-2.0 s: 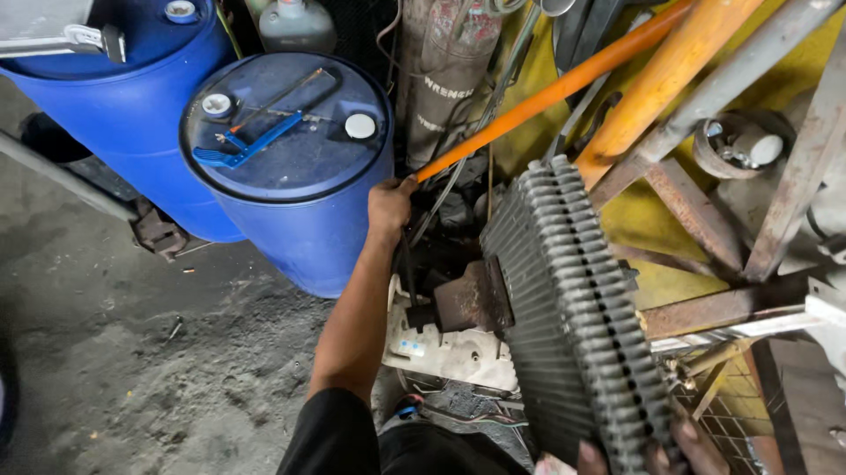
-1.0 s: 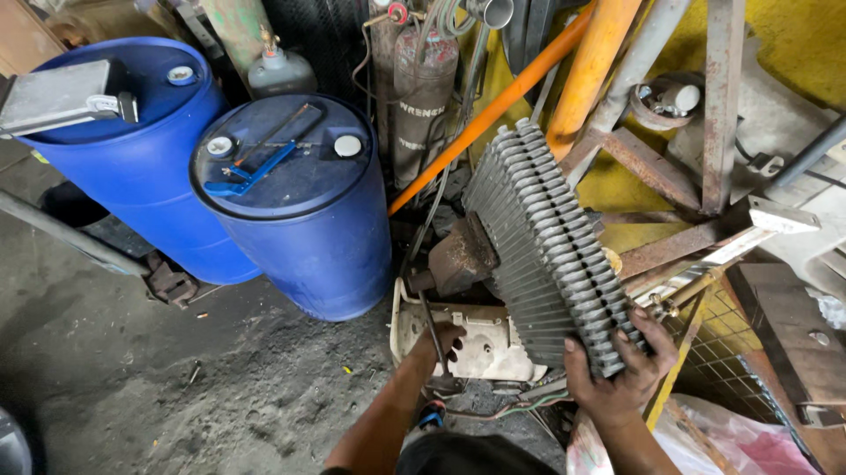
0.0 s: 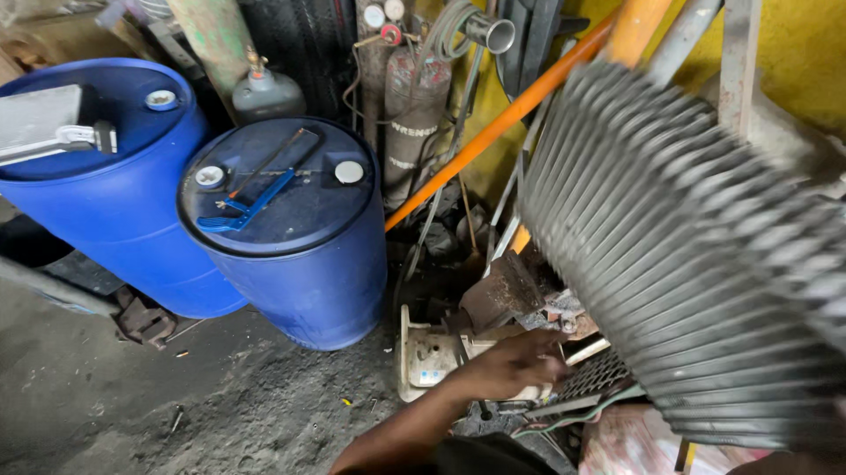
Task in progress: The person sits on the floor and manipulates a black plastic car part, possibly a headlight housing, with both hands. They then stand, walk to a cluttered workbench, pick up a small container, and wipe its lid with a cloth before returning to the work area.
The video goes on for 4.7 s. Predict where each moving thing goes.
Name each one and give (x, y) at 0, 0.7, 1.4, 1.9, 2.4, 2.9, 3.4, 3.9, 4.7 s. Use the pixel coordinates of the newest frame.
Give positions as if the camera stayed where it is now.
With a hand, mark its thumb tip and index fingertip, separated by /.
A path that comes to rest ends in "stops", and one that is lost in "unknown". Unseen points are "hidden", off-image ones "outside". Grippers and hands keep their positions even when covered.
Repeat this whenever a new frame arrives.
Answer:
gray finned evaporator core: (687, 257) (367, 182) (306, 193) (306, 193) hidden hidden hidden hidden hidden
small jar with white lid: (635, 290) (635, 290) (635, 290) (621, 315) outside outside outside outside outside
left hand: (553, 367)/(566, 331) (358, 221)/(350, 209) (385, 304)/(382, 304) (405, 294)/(401, 281) unknown
right hand: (683, 322)/(731, 301) (683, 309)/(697, 290) (603, 314)/(649, 299) (597, 323)/(644, 316) outside outside outside outside outside

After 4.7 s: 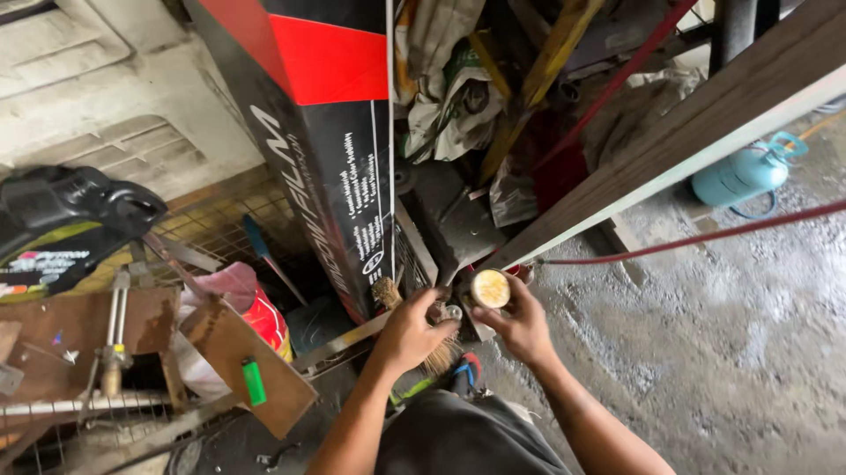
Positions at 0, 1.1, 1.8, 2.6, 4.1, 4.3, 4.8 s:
small jar with white lid: (490, 290) (567, 468) outside outside hidden hidden hidden
left hand: (458, 323)/(446, 290) (550, 473)/(539, 432) outside outside unknown
right hand: (476, 313)/(492, 277) outside/(554, 422) outside outside outside outside unknown

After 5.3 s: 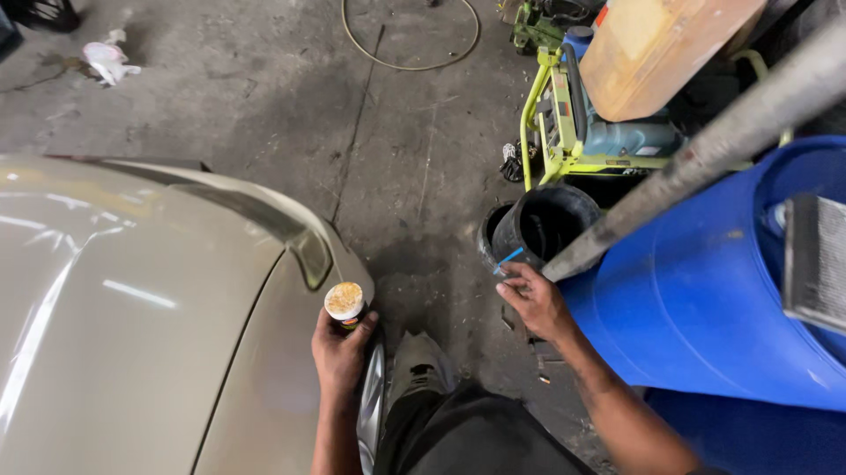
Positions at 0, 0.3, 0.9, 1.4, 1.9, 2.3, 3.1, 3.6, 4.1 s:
small jar with white lid: (345, 305) (358, 169) (377, 69) (399, 62) (426, 122) (427, 108) outside outside outside
black and white rag: (512, 162) (512, 162) (512, 162) (512, 162) (517, 155) (500, 136) outside outside outside
left hand: (373, 314)/(355, 297) (378, 180)/(366, 171) (388, 78)/(378, 67) (413, 68)/(403, 63) (435, 125)/(425, 121) (434, 110)/(426, 106) outside outside outside
right hand: (501, 290)/(503, 269) (475, 226)/(484, 216) (456, 128)/(465, 125) (484, 138)/(493, 141) (500, 162)/(509, 161) (480, 143)/(483, 144) outside outside outside

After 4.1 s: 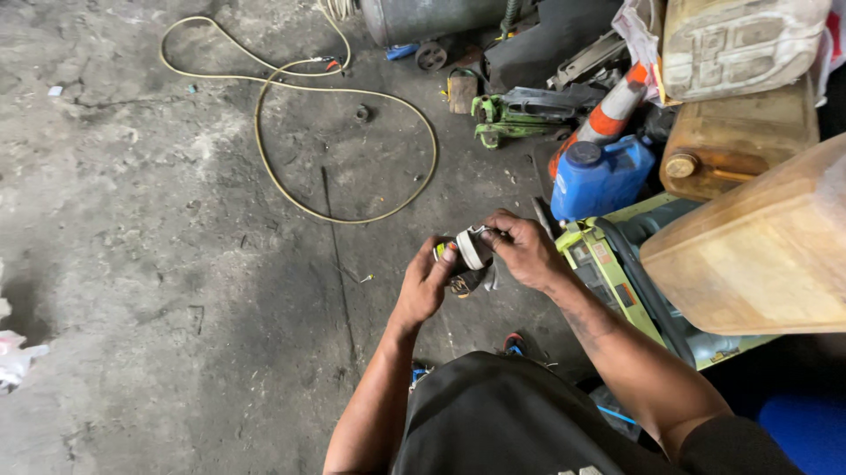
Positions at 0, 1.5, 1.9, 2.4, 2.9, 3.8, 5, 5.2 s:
small jar with white lid: (461, 251) (400, 234) (415, 232) (426, 246) (424, 242) (411, 237) (407, 257) (400, 253)
black and white rag: (472, 276) (490, 230) (464, 258) (454, 279) (439, 270) (424, 290) (436, 308) (423, 316)
left hand: (452, 253)/(457, 247) (416, 252)/(389, 230) (423, 250)/(403, 222) (399, 234)/(423, 237) (393, 229)/(419, 233) (380, 219)/(406, 224) (376, 238)/(403, 252) (371, 242)/(399, 252)
right hand: (485, 237)/(477, 234) (545, 167)/(552, 167) (475, 221)/(467, 209) (444, 239)/(443, 231) (436, 236)/(436, 228) (425, 234)/(425, 226) (419, 263)/(408, 248) (425, 258)/(409, 242)

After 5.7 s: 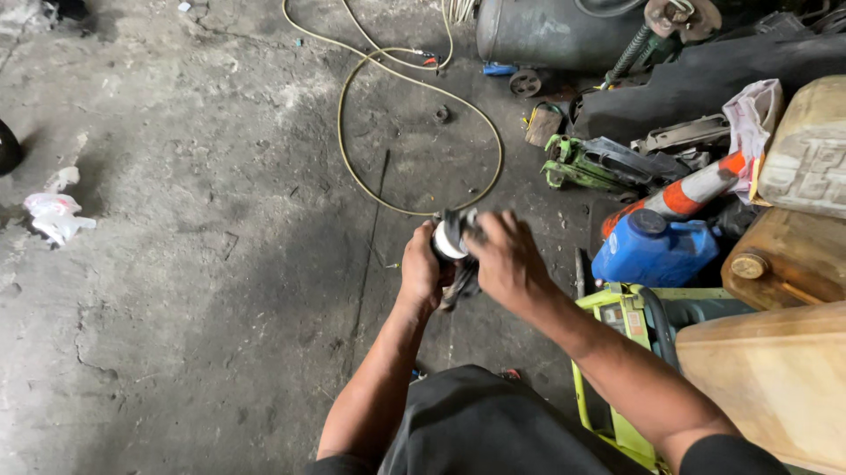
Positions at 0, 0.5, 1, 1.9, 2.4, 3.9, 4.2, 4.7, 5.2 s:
small jar with white lid: (447, 240) (444, 228) (448, 220) (434, 219) (450, 220) (528, 223) (512, 215) (506, 198) (531, 213)
black and white rag: (461, 270) (478, 265) (455, 281) (478, 254) (467, 282) (562, 290) (538, 273) (510, 261) (528, 275)
left hand: (421, 221)/(447, 233) (421, 209)/(449, 218) (425, 198)/(450, 214) (418, 196)/(444, 205) (427, 196)/(454, 208) (512, 200)/(534, 215) (494, 192)/(515, 205) (487, 178)/(506, 198) (512, 188)/(532, 205)
right hand: (485, 250)/(468, 238) (492, 247)/(471, 229) (494, 243)/(473, 230) (493, 241)/(471, 234) (496, 241)/(481, 239) (584, 253)/(565, 240) (566, 245)/(542, 220) (546, 245)/(539, 217) (565, 243)/(558, 213)

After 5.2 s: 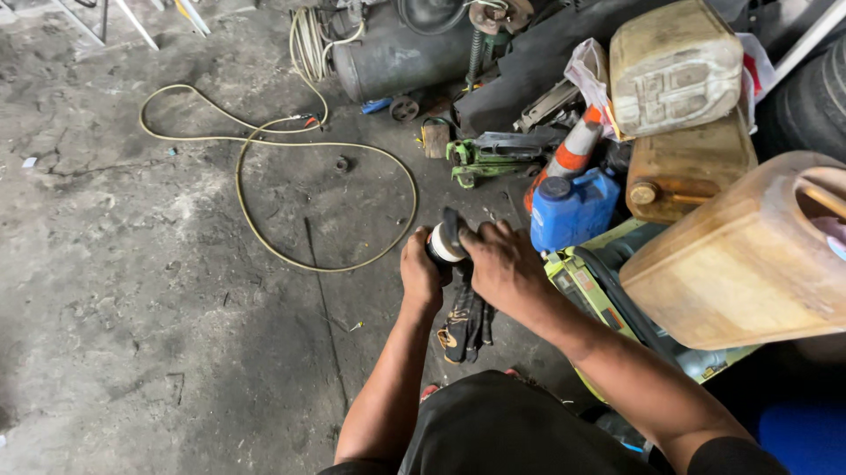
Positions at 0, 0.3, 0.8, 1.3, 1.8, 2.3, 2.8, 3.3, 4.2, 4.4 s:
small jar with white lid: (443, 244) (435, 240) (433, 258) (443, 288) (468, 331) (461, 398) (441, 401) (405, 375) outside outside
black and white rag: (464, 303) (458, 278) (449, 303) (461, 336) (490, 322) (479, 381) (464, 415) (443, 354) (410, 394) (410, 394)
left hand: (416, 230)/(441, 237) (413, 226)/(435, 233) (414, 241)/(437, 252) (426, 266)/(450, 281) (456, 309)/(484, 319) (448, 375)/(475, 395) (430, 370)/(455, 396) (398, 342)/(416, 375) outside outside
right hand: (481, 261)/(463, 236) (477, 286)/(463, 253) (465, 296)/(450, 263) (494, 304)/(478, 287) (506, 401)/(493, 364) outside/(495, 442) outside/(470, 440) (428, 442)/(427, 400) outside outside

